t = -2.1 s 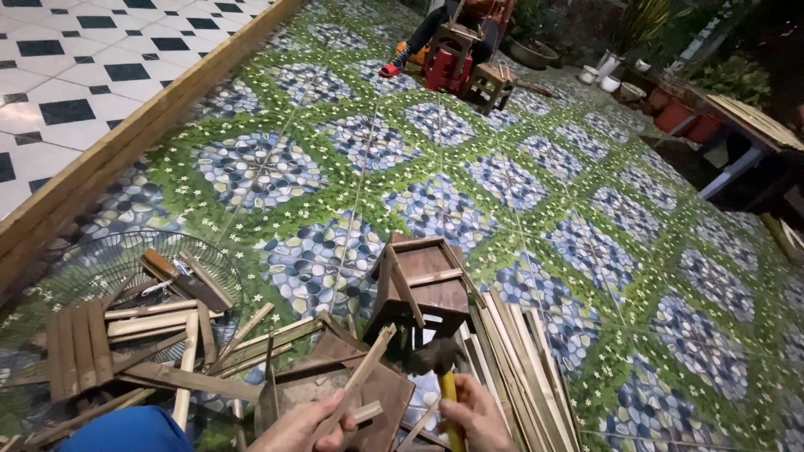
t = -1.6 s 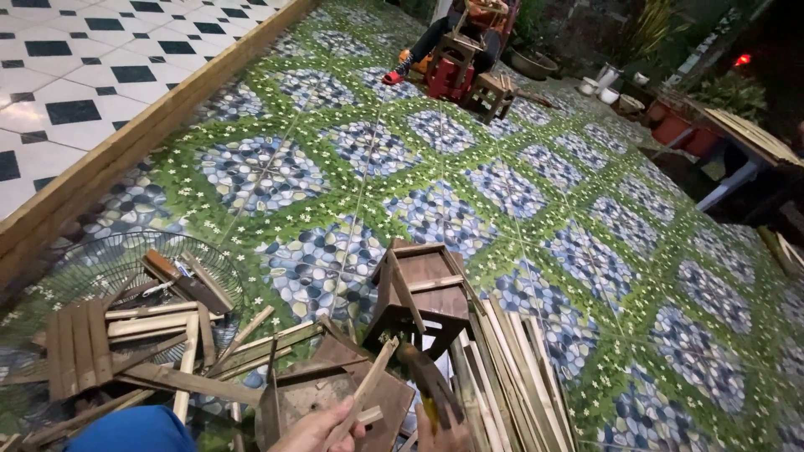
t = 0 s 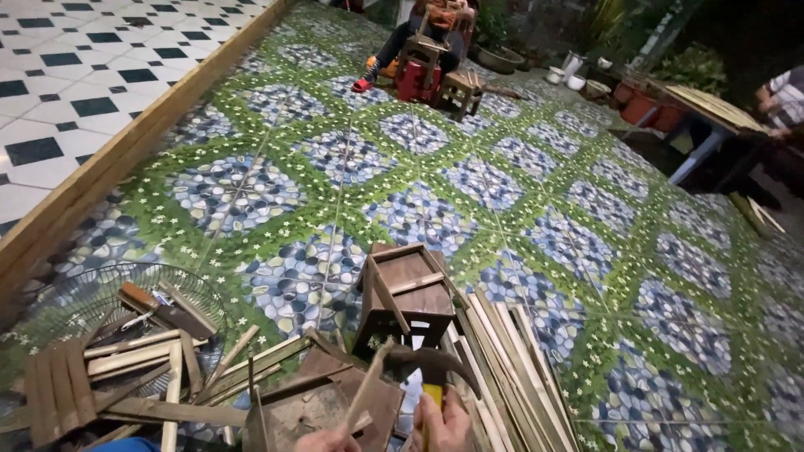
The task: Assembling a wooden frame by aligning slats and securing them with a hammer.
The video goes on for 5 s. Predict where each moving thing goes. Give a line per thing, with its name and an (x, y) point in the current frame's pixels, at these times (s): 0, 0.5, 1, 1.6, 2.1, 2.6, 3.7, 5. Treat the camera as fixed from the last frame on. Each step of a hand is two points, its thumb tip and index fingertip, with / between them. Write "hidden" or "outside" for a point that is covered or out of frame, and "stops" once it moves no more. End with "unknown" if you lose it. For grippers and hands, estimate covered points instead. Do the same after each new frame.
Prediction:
claw hammer with yellow handle: (432, 392) (443, 398) (440, 401) (436, 398) (440, 382) (436, 383) (433, 390) outside
narrow bamboo slat: hidden hidden (363, 403) (364, 404) (361, 405) (361, 408) (365, 397) (333, 376)
right hand: (424, 393)/(420, 395) (433, 400)/(459, 398) (430, 399)/(433, 396) (434, 400)/(429, 388) (433, 380)/(431, 394) (429, 381)/(424, 384) (424, 387)/(420, 385) outside

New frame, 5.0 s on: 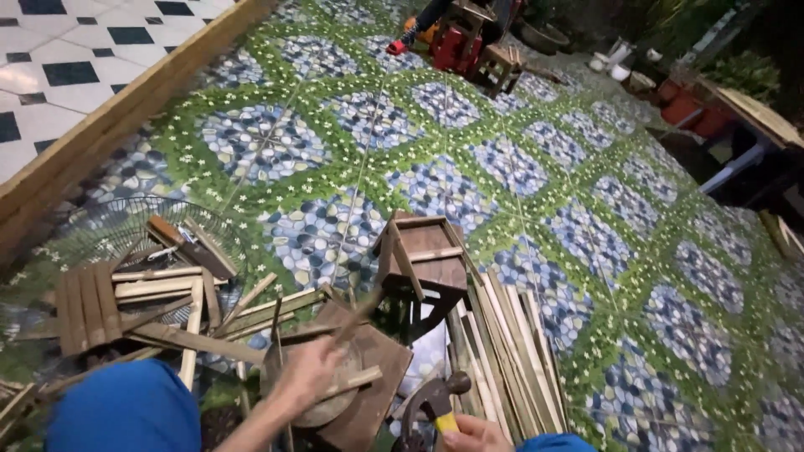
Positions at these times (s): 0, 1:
right hand: (445, 426)/(432, 423) (429, 413)/(431, 418)

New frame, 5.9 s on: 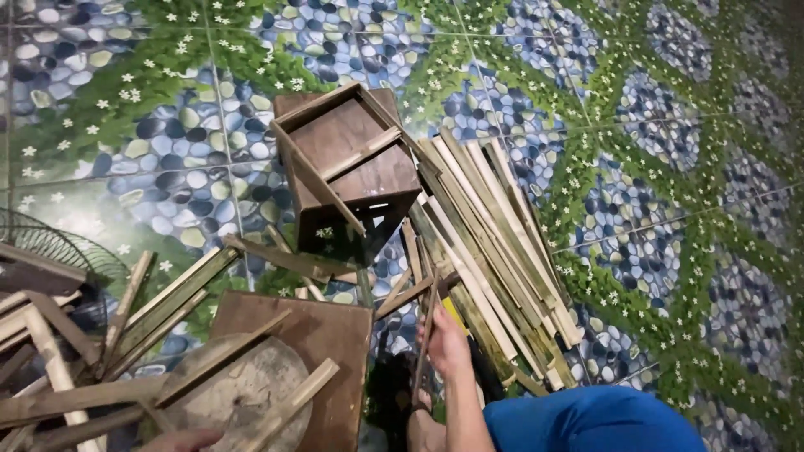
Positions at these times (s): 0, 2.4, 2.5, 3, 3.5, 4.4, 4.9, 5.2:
narrow bamboo slat: (426, 336) (428, 308) (414, 303) (391, 304) (325, 336) (260, 407) (236, 437) (243, 441)
left hand: outside/(184, 421) (248, 418)/(255, 396) (261, 406)/(258, 403) (248, 413)/(243, 408) (262, 380)/(273, 352) outside outside/(194, 439) outside/(201, 431)
right hand: (434, 309)/(424, 308) (429, 328)/(414, 322) (424, 325)/(412, 310) (397, 337)/(389, 308) (341, 364)/(312, 363) (275, 426)/(269, 431) (230, 444)/(224, 443) (237, 442)/(231, 447)

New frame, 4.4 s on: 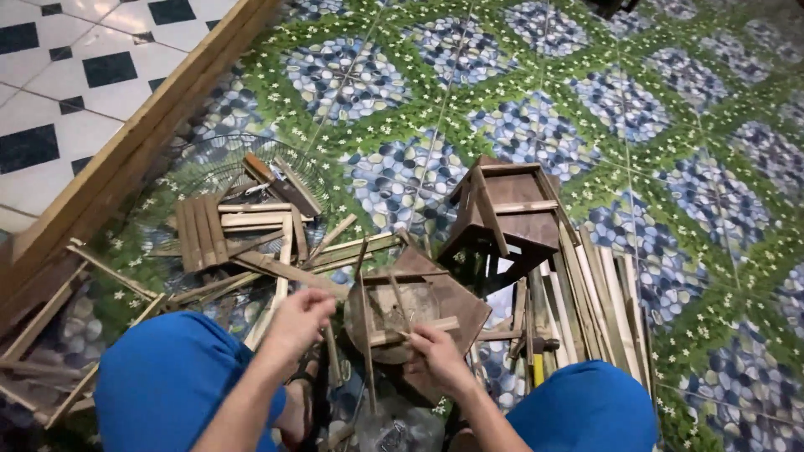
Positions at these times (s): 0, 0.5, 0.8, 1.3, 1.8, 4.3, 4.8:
narrow bamboo slat: (406, 320) (381, 332) (381, 340) (376, 340) (377, 339) hidden hidden
left hand: (330, 304)/(333, 299) (363, 334)/(357, 320) (366, 336)/(360, 320) (366, 334)/(360, 319) (366, 337)/(361, 320) (286, 335)/(275, 337) unknown
right hand: (408, 338)/(404, 338) (378, 333)/(373, 332) (377, 338)/(374, 338) (374, 346)/(375, 347) (383, 343)/(377, 339) unknown

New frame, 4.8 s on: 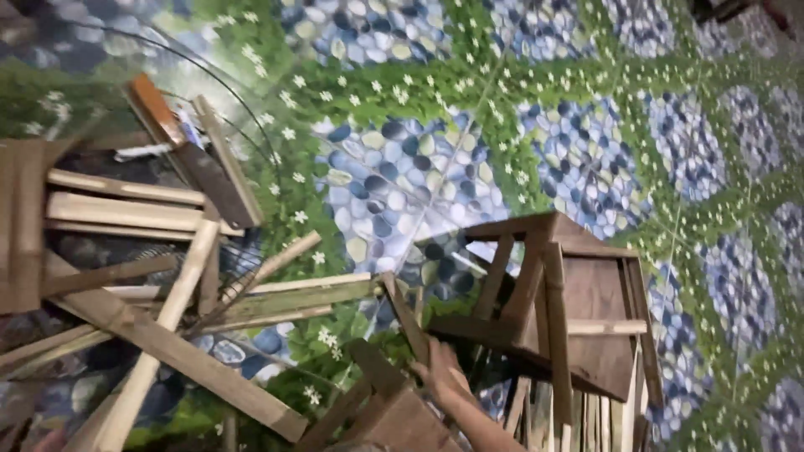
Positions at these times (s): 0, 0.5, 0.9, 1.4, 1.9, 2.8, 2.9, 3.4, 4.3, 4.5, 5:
brown bamboo slat: (411, 329) (509, 306) hidden hidden hidden hidden hidden outside outside outside outside
wide pale bamboo slat piece: hidden (461, 327) hidden hidden hidden outside outside outside hidden hidden hidden
right hand: (418, 364)/(428, 347) (477, 341)/(481, 342) outside outside outside outside outside outside outside outside outside

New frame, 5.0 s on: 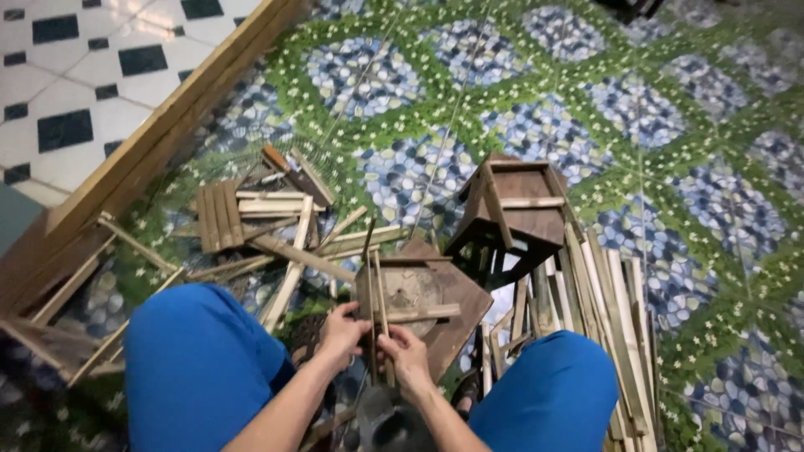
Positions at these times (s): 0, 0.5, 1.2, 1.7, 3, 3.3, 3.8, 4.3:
brown bamboo slat: (383, 318) (477, 293) (482, 299) (488, 302) (467, 305) stops
left hand: (368, 322)/(358, 307) (365, 285)/(352, 279) (418, 289)/(421, 287) (411, 291)/(417, 291) (372, 299)/(371, 298) stops
right hand: (381, 337)/(381, 329) (467, 313)/(467, 320) (476, 315)/(470, 308) (489, 319)/(481, 314) (473, 321)/(464, 311) (476, 326)/(468, 313) stops

